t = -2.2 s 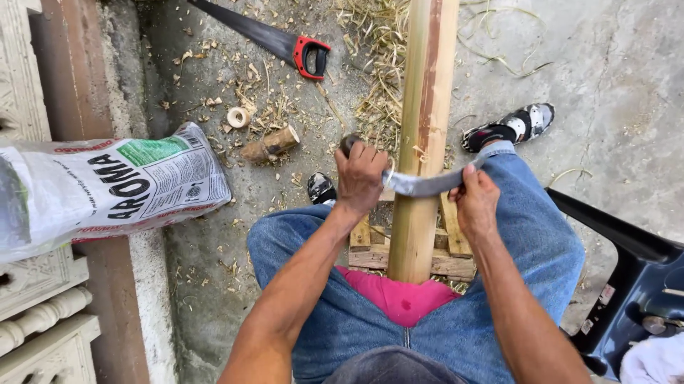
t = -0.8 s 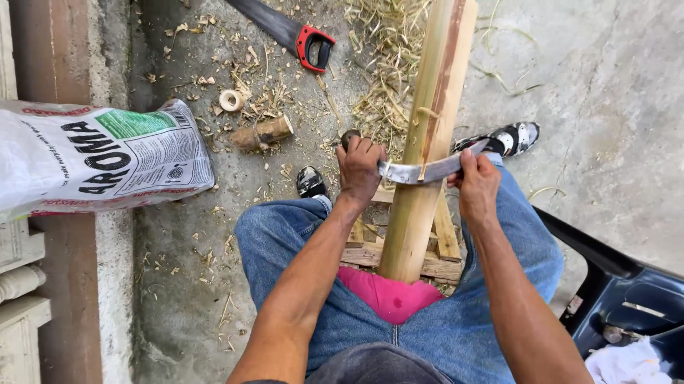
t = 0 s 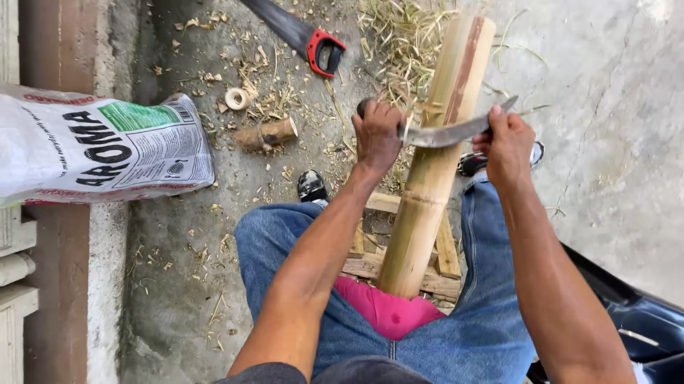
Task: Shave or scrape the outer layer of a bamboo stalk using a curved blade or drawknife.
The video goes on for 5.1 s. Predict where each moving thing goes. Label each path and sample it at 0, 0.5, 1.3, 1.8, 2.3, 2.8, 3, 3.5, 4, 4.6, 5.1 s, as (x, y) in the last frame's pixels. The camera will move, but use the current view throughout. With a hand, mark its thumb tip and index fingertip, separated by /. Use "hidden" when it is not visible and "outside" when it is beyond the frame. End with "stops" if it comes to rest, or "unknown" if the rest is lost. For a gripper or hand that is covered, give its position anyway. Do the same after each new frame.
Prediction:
curved knife with dark handle: (433, 138) (421, 160) (421, 157) (422, 154) (439, 31) (415, 212) (416, 188) (447, 47) (407, 216) (431, 119) (428, 121)
left hand: (402, 117)/(396, 123) (395, 137)/(389, 141) (395, 138)/(389, 146) (392, 134)/(385, 142) (406, 21)/(405, 34) (386, 186)/(381, 194) (389, 164)/(380, 175) (405, 37)/(408, 50) (382, 190)/(374, 194) (406, 97)/(393, 101) (398, 96)/(396, 97)
right hand: (497, 105)/(485, 122) (479, 135)/(468, 149) (479, 124)/(472, 146) (477, 122)/(470, 141) outside/(509, 13) (462, 189)/(457, 204) (466, 160)/(459, 176) (516, 5)/(507, 28) (465, 203)/(453, 216) (493, 95)/(481, 115) (494, 92)/(483, 114)

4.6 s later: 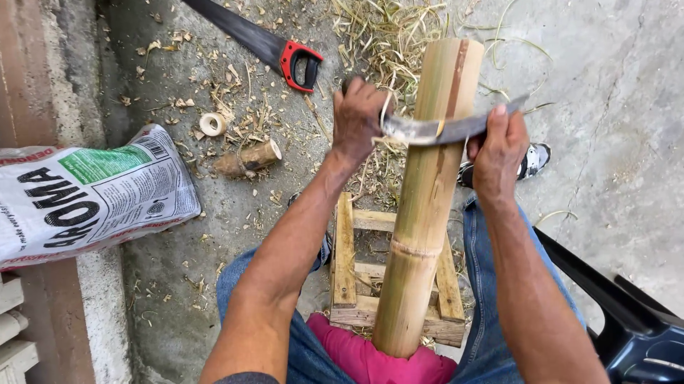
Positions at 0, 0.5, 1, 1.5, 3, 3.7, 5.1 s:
curved knife with dark handle: (430, 132) (426, 137) (412, 222) (417, 150) (424, 122) (399, 258) (401, 251)
left hand: (399, 105)/(384, 110) (389, 109)/(387, 109) (374, 188)/(369, 191) (379, 118)/(375, 125) (389, 89)/(382, 100) (374, 217)/(366, 220) (379, 215)/(369, 226)
right hand: (502, 105)/(489, 127) (504, 101)/(490, 125) (476, 202)/(463, 217) (491, 123)/(478, 142) (501, 94)/(487, 111) (465, 244)/(449, 252) (469, 239)/(458, 244)

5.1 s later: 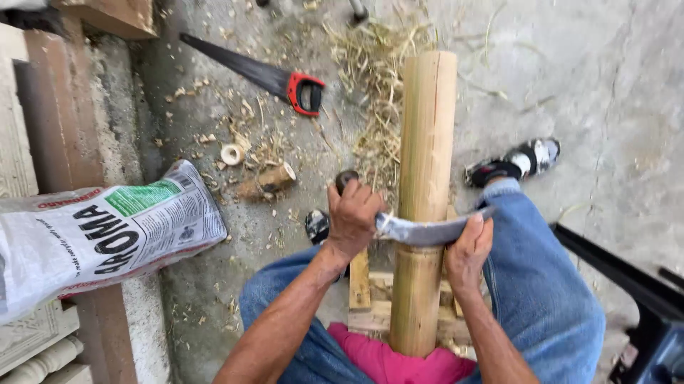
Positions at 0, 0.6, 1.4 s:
curved knife with dark handle: (413, 233) (419, 108) (413, 227)
left hand: (386, 199)/(378, 210) (387, 74)/(378, 87) (387, 198)/(379, 207)
right hand: (479, 216)/(470, 223) (489, 76)/(477, 93) (478, 212)/(469, 223)

